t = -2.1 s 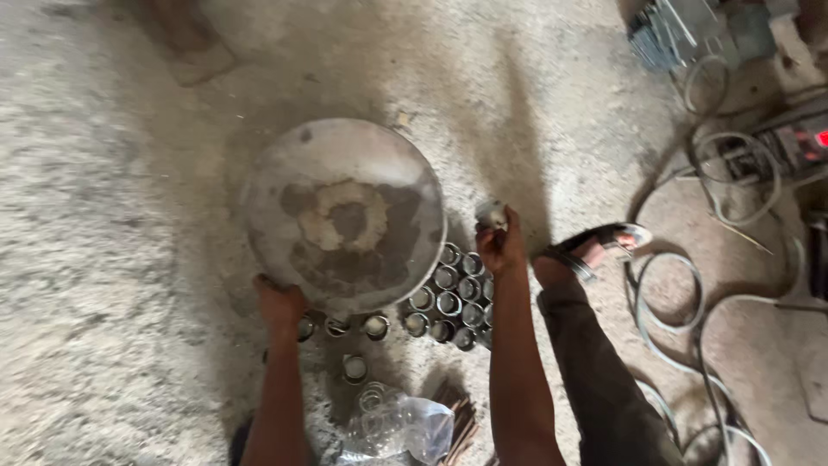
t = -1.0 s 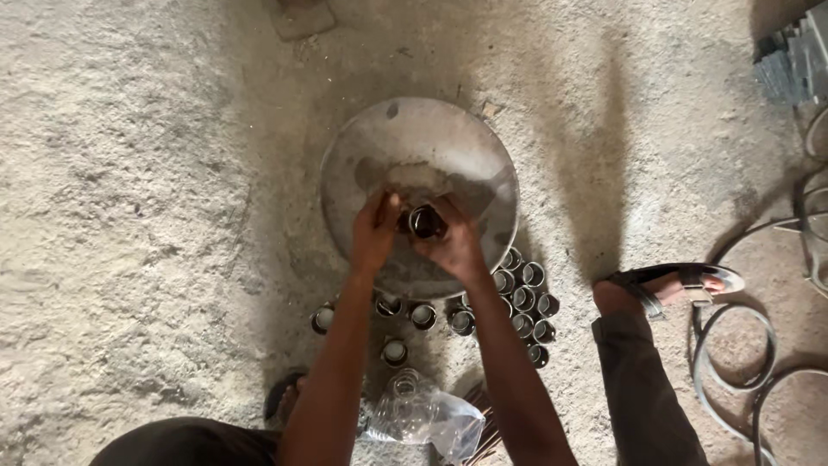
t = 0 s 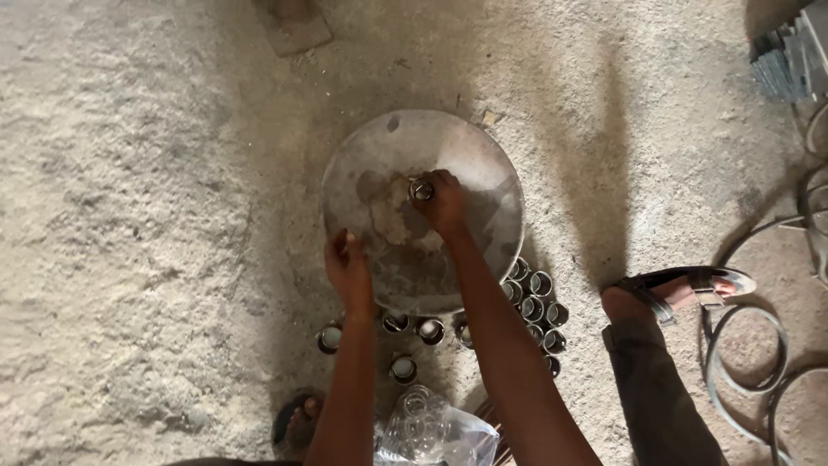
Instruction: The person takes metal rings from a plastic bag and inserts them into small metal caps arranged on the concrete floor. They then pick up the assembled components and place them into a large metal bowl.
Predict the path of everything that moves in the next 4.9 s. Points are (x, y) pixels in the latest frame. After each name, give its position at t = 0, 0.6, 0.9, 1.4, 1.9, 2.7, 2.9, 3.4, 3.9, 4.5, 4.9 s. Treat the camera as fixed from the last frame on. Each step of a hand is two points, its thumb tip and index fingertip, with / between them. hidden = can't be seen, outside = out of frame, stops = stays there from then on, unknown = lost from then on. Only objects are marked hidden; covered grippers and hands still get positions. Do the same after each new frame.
small metal cap: (422, 190) (404, 194) stops
small metal cap: (430, 330) (430, 330) (423, 307) (461, 339) (549, 445) (500, 413) outside outside outside outside outside
short copper-colored rod: hidden hidden hidden hidden (508, 401) (501, 429) (512, 455) outside outside outside outside
left hand: (352, 235)/(345, 230) (399, 265)/(395, 256) (423, 320)/(423, 306) (439, 332)/(448, 318) (500, 385)/(499, 371) (471, 350)/(472, 339) (490, 389)/(495, 370) (531, 452)/(536, 433) outside outside outside
right hand: (414, 198)/(422, 177) (485, 317)/(484, 320) (512, 355)/(509, 355) (504, 382)/(502, 391) (533, 359)/(517, 361) (517, 394)/(502, 376) (517, 432)/(528, 396) outside outside outside outside

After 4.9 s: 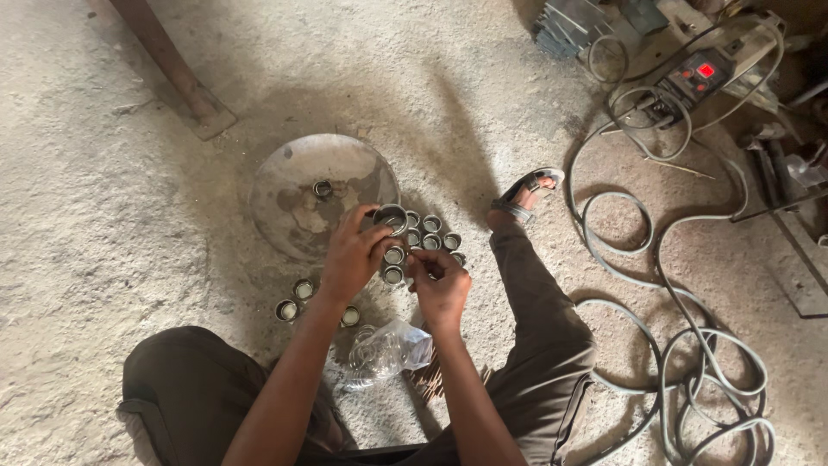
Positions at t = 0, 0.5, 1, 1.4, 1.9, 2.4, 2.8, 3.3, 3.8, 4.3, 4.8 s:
small metal cap: (391, 220) (398, 228) (389, 220) (384, 217) (393, 221) (399, 228) (406, 233) (364, 234) (338, 212) (323, 200) (323, 200)
small metal cap: (351, 316) (351, 316) (351, 316) (351, 316) (351, 316) (351, 316) (351, 316) (351, 316) (351, 316) (351, 316) (350, 290)
short copper-colored rod: (411, 255) (414, 254) (411, 258) (412, 252) (419, 255) (421, 256) (401, 228) (350, 225) (329, 205) (318, 193) (318, 193)
left hand: (390, 241)/(389, 228) (391, 250)/(396, 235) (388, 239)/(388, 229) (388, 240)/(381, 226) (400, 244)/(387, 226) (404, 251)/(397, 234) (404, 253)/(401, 238) (328, 238)/(314, 224) (307, 264)/(300, 259) (346, 306)/(341, 298) (354, 301)/(358, 288)
right hand: (411, 258)/(414, 254) (407, 256)/(413, 246) (415, 270)/(423, 263) (423, 272)/(416, 255) (424, 267)/(421, 256) (423, 263)/(416, 260) (419, 248)/(416, 248) (371, 231)/(371, 237) (338, 210)/(338, 210) (445, 259)/(445, 259) (438, 308)/(447, 315)

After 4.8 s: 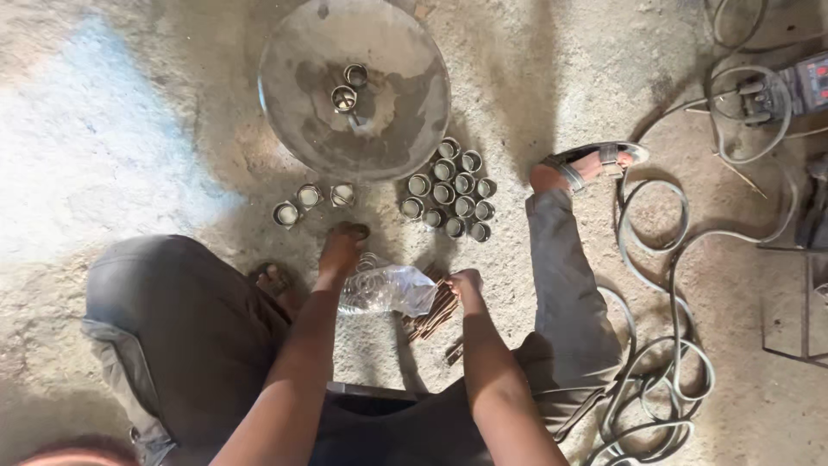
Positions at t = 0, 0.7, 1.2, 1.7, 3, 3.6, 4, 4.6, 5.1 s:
small metal cap: (356, 233) (484, 239) (466, 239) (462, 217) (480, 254) (482, 251) (478, 244) (478, 244) (479, 252)
short copper-colored rod: hidden (479, 282) (481, 280) (479, 263) (478, 283) (485, 287) (492, 287) (489, 285) (488, 271)
left hand: (358, 247)/(364, 233) (471, 249)/(479, 241) (462, 242)/(459, 247) (459, 255)/(457, 233) (475, 300)/(483, 285) (484, 301)/(484, 282) (482, 296)/(487, 276) (489, 298)/(493, 276) (487, 312)/(500, 299)
right hand: (442, 272)/(449, 282) (513, 240)/(492, 226) (495, 237)/(482, 230) (472, 278)/(479, 257) (479, 307)/(481, 277) (490, 305)/(489, 288) (490, 305)/(488, 288) (490, 303)/(489, 288) (492, 298)/(502, 289)

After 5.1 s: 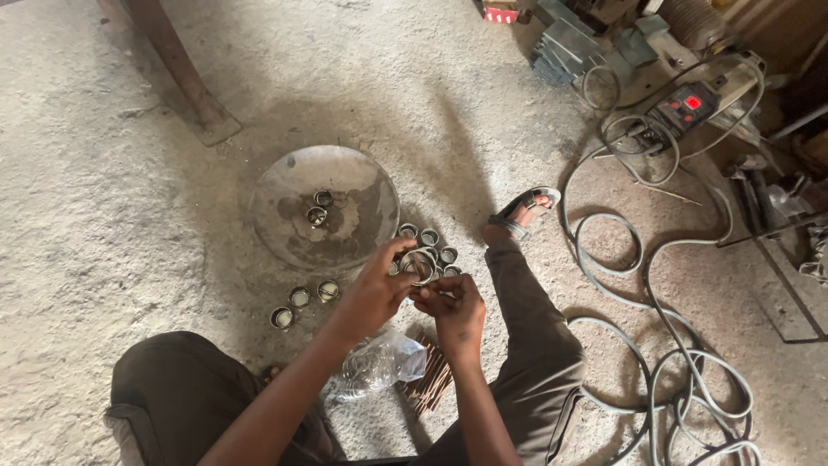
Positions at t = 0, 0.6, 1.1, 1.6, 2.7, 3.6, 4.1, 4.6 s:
small metal cap: (417, 267) (391, 244) (348, 215) stops
small metal cap: (388, 280) (388, 280) (388, 280) (388, 280) (393, 284) (402, 316) (367, 232) (375, 256)
short copper-colored rod: (419, 272) (398, 249) (354, 223) hidden hidden hidden hidden hidden
short copper-colored rod: hidden hidden hidden hidden hidden hidden (429, 243) (404, 280)
left hand: (412, 291)/(418, 277) (365, 254)/(362, 225) (299, 230)/(288, 221) (366, 273)/(364, 264) (400, 299)/(399, 286) (396, 339)/(401, 317) (375, 253)/(369, 241) (362, 243)/(369, 242)
right hand: (427, 292)/(434, 284) (405, 254)/(403, 256) (359, 224)/(358, 226) (440, 251)/(440, 253) (433, 333)/(442, 334) (426, 307)/(404, 308) (428, 267)/(428, 265) (415, 298)/(413, 282)

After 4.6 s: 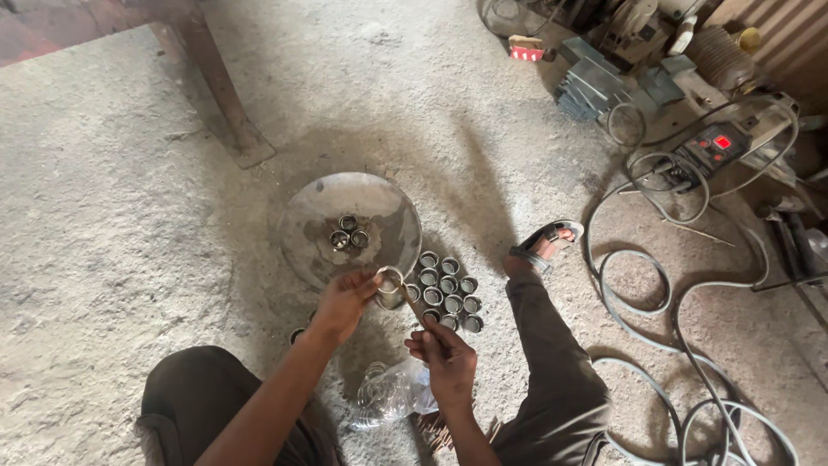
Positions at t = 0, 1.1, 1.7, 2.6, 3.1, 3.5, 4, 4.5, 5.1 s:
small metal cap: (389, 293) hidden (601, 443) (419, 320) (430, 319) (426, 302) (406, 268) (387, 254) (399, 263)
thin metal ring: (389, 278) (370, 294) (368, 290) (410, 297) (419, 298) (425, 298) (406, 265) (387, 252) (400, 262)
short copper-colored rod: (415, 312) (478, 328) (478, 328) hidden hidden (480, 335) (471, 333) (434, 326) (413, 315)
left hand: (377, 279)/(384, 278) (373, 296)/(372, 295) (358, 295)/(358, 291) (411, 295)/(412, 288) (425, 333)/(427, 326) (423, 322)/(421, 323) (408, 293)/(409, 284) (395, 276)/(391, 268) (401, 287)/(400, 277)
right hand: (428, 336)/(426, 320) (582, 325)/(582, 315) (583, 426)/(613, 424) (430, 292)/(423, 332) (434, 296)/(421, 331) (488, 341)/(494, 329) (479, 339)/(483, 331) (448, 337)/(444, 325) (422, 336)/(419, 329)

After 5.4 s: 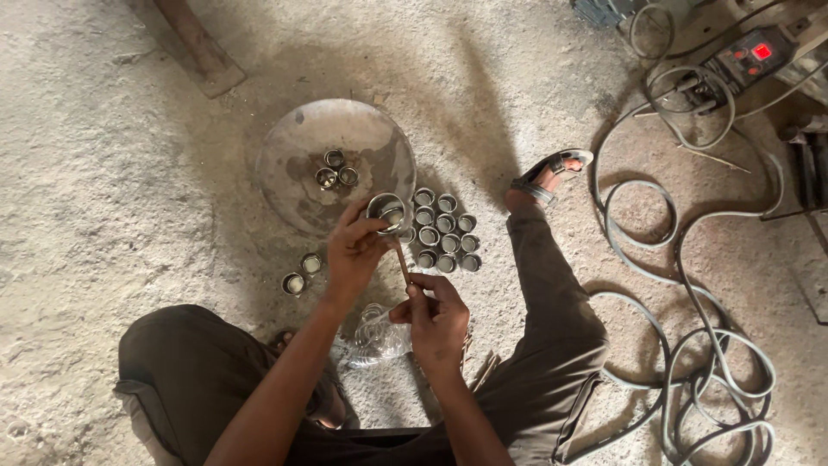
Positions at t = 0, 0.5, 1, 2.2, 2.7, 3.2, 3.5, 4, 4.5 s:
small metal cap: (386, 212) (396, 218) (418, 240) (430, 246) (399, 217) (359, 183) (352, 178) stops
small metal cap: (338, 249) (338, 249) (338, 249) (338, 249) (338, 249) (338, 249) (338, 249) (338, 249) (368, 236)
thin metal ring: (386, 211) (396, 217) (418, 240) (430, 246) (399, 217) (359, 182) (351, 176) stops
short copper-colored rod: (404, 265) (412, 269) (420, 252) (430, 242) (399, 219) (360, 185) (352, 179) stops
left hand: (391, 238)/(387, 224) (400, 245)/(399, 229) (412, 260)/(414, 216) (428, 268)/(427, 219) (360, 225)/(354, 213) (344, 226)/(341, 219) (328, 226)/(328, 217) (279, 202)/(274, 193) (352, 240)/(352, 206)
right hand: (411, 289)/(407, 282) (423, 292)/(414, 283) (423, 285)/(423, 273) (442, 270)/(447, 261) (410, 217)/(413, 216) (365, 181)/(366, 177) (381, 168)/(382, 157) (349, 263)/(344, 241) (374, 243)/(367, 233)

